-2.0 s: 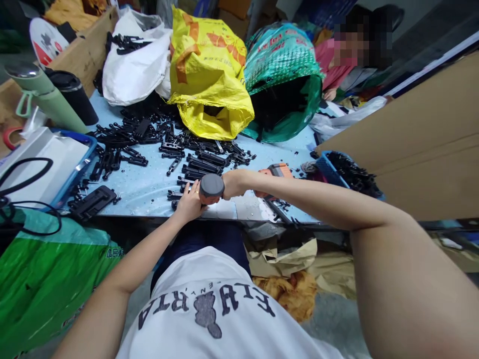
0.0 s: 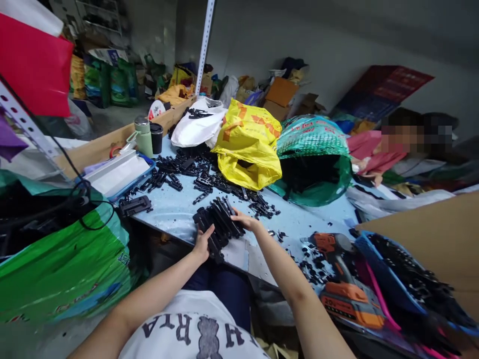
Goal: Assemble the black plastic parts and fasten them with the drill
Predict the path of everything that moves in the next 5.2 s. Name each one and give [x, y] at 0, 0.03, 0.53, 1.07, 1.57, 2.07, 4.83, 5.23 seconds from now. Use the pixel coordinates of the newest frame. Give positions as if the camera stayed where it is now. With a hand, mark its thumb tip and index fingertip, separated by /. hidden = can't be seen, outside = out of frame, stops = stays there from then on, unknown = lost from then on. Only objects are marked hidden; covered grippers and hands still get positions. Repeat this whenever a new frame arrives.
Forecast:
bunch of assembled black plastic parts: [219, 225] [218, 225] [104, 178] [39, 224] hidden hidden hidden hidden
left hand: [216, 223]/[208, 216] [216, 223]/[209, 215] [67, 179]/[84, 175] [10, 216]/outside [188, 244]/[179, 214] [213, 252]/[214, 231] [247, 278]/[250, 247] [254, 281]/[252, 247]
right hand: [227, 218]/[224, 209] [227, 219]/[224, 210] [93, 182]/[110, 157] [49, 246]/[58, 234] [199, 290]/[197, 282] outside/[263, 356] unknown

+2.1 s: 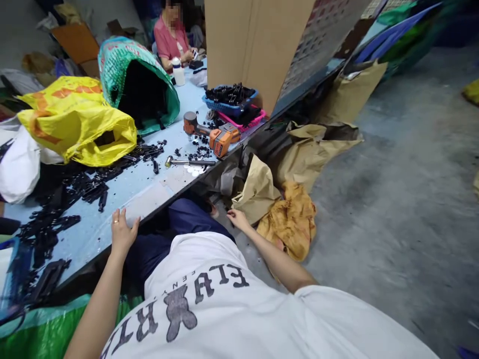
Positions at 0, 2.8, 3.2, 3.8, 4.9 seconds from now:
long black plastic assembly: hidden hidden [171, 156] [123, 128] hidden
left hand: [139, 218]/[126, 209] [176, 200]/[161, 186] [174, 197]/[159, 185] [155, 195]/[151, 187] [58, 183]/[42, 187]

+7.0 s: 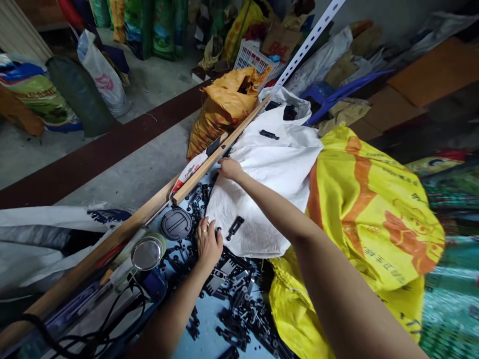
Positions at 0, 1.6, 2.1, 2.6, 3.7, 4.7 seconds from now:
white woven sack: [263, 179] [263, 179] [263, 179] [263, 179] [285, 162] [279, 152]
yellow woven sack: [363, 229] [363, 229] [363, 229] [363, 229] [388, 261] [389, 247]
left hand: [219, 232]/[216, 222] [220, 206]/[221, 200] [222, 200]/[220, 190] [223, 200]/[222, 190] [249, 187]/[251, 181] [240, 133]/[242, 134]

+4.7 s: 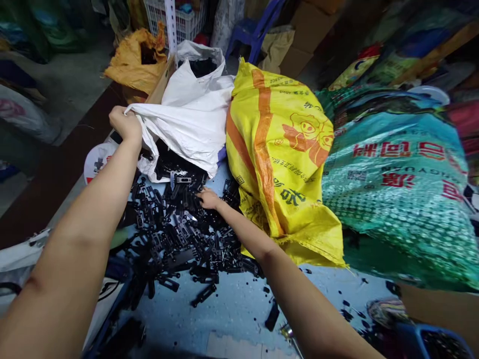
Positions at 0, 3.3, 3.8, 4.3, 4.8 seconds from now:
white woven sack: [187, 115] [194, 118] [192, 129] stops
left hand: [128, 113]/[131, 113] [174, 172]/[173, 168] [162, 187]/[152, 184] [203, 239]/[195, 224] [226, 256]/[221, 238]
right hand: [200, 200]/[198, 194] [189, 175]/[194, 167] [187, 222]/[190, 213] unknown

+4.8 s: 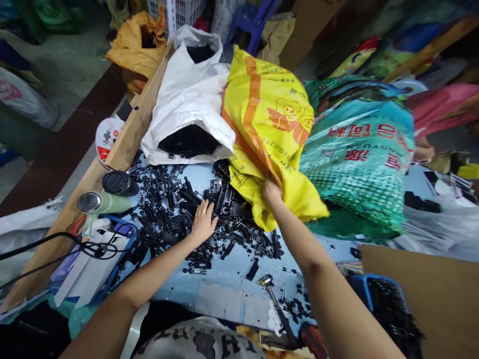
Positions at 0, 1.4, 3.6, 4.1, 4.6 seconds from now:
yellow woven sack: [269, 135] hidden hidden [245, 117] [245, 117]
teal woven sack: [358, 160] [358, 160] [358, 160] [354, 157] [367, 171]

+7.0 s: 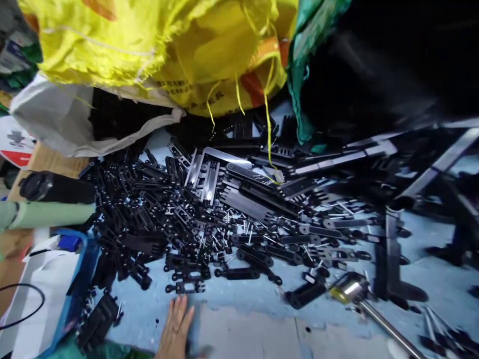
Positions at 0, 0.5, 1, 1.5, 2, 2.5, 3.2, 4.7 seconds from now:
black plastic hinge piece: hidden hidden hidden hidden hidden hidden [206, 340] outside
left hand: [200, 356]/[188, 312] [205, 350]/[193, 312] [190, 354]/[177, 331] outside/[114, 347] [124, 319]/[132, 297] [134, 294]/[141, 278] [203, 351]/[203, 326] outside

